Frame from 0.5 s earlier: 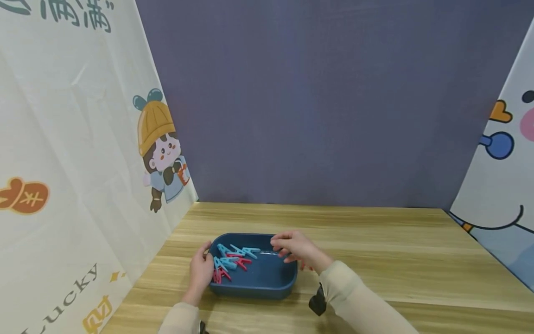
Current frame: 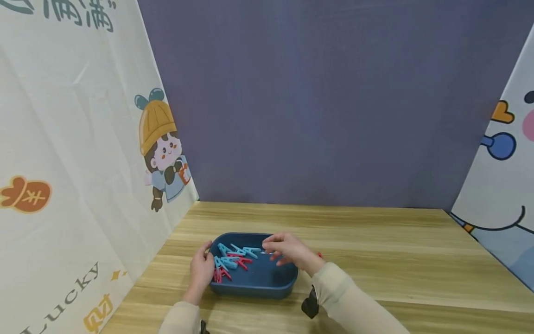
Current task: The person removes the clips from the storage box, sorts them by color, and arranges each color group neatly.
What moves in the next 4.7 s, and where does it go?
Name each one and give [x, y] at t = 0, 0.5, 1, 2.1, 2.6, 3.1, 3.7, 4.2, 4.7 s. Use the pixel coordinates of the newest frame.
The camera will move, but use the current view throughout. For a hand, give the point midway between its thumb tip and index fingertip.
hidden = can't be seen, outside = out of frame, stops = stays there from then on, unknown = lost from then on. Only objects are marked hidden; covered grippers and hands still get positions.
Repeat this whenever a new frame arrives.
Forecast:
right hand: [265, 246] [256, 251] [249, 256] [231, 265] [225, 270] [220, 277] [218, 285] stops

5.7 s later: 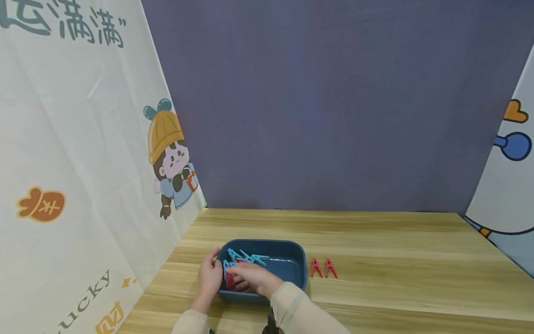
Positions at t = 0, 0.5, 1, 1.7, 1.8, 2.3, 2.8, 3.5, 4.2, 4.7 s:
red plastic clip: [230, 279] [240, 271] [245, 262] [255, 258] [256, 256] [263, 253] [271, 252] [281, 249] [288, 246] [296, 242]
right hand: [228, 273] [238, 264] [244, 258] [255, 260] [256, 259] [261, 258] [268, 255] [281, 253] [290, 249] [298, 244]

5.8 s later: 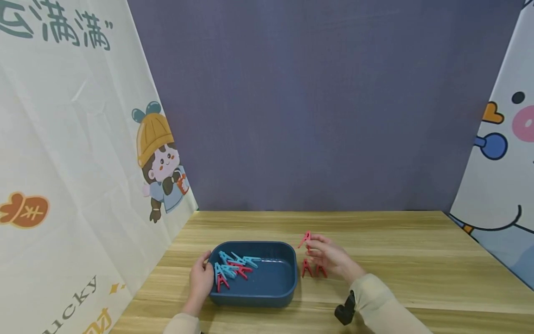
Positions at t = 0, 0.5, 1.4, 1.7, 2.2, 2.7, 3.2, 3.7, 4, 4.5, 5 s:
red plastic clip: [305, 240] [312, 241] [323, 249] [325, 252] [329, 259] [331, 265] stops
right hand: [310, 244] [316, 244] [329, 251] [331, 255] [333, 262] [335, 267] [336, 269] [337, 270] [338, 269] [338, 265] [330, 253]

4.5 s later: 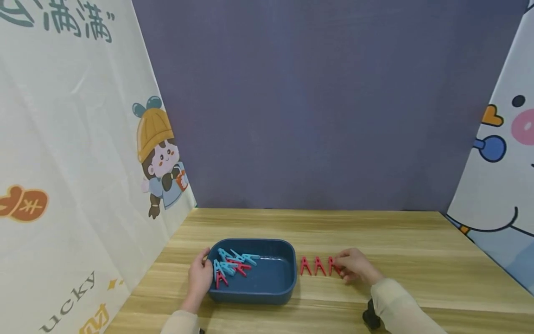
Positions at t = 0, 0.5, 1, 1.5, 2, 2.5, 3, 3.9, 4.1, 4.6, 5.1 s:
right hand: [337, 264] [329, 252] [324, 244] [315, 239] [309, 236] [300, 234] [287, 237] [269, 247] [264, 249] [257, 253] [252, 259]

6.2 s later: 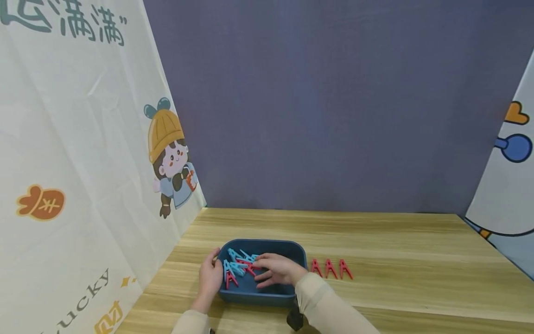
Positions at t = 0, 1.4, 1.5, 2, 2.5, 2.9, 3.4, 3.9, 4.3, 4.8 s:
red plastic clip: [251, 269] [256, 275] [258, 276] [261, 279] [255, 282] [254, 286] [250, 288] [251, 279] [260, 267] [268, 261]
right hand: [256, 265] [261, 269] [260, 271] [258, 279] [252, 278] [252, 279] [250, 286] [249, 281] [256, 265] [264, 257]

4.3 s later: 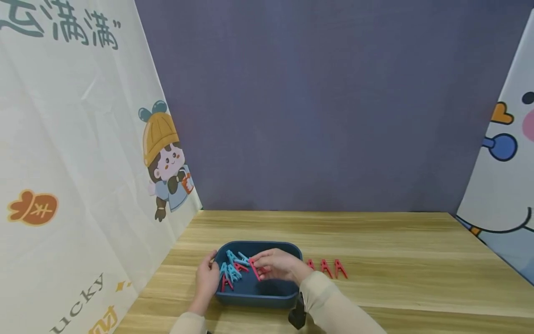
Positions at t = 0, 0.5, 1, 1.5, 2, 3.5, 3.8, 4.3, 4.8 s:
red plastic clip: [256, 268] [264, 262] [273, 256] [286, 251] [300, 248] [338, 250] [344, 254] [352, 259] [355, 264]
right hand: [252, 266] [260, 258] [270, 253] [284, 248] [300, 244] [340, 246] [344, 250] [351, 256] [354, 263]

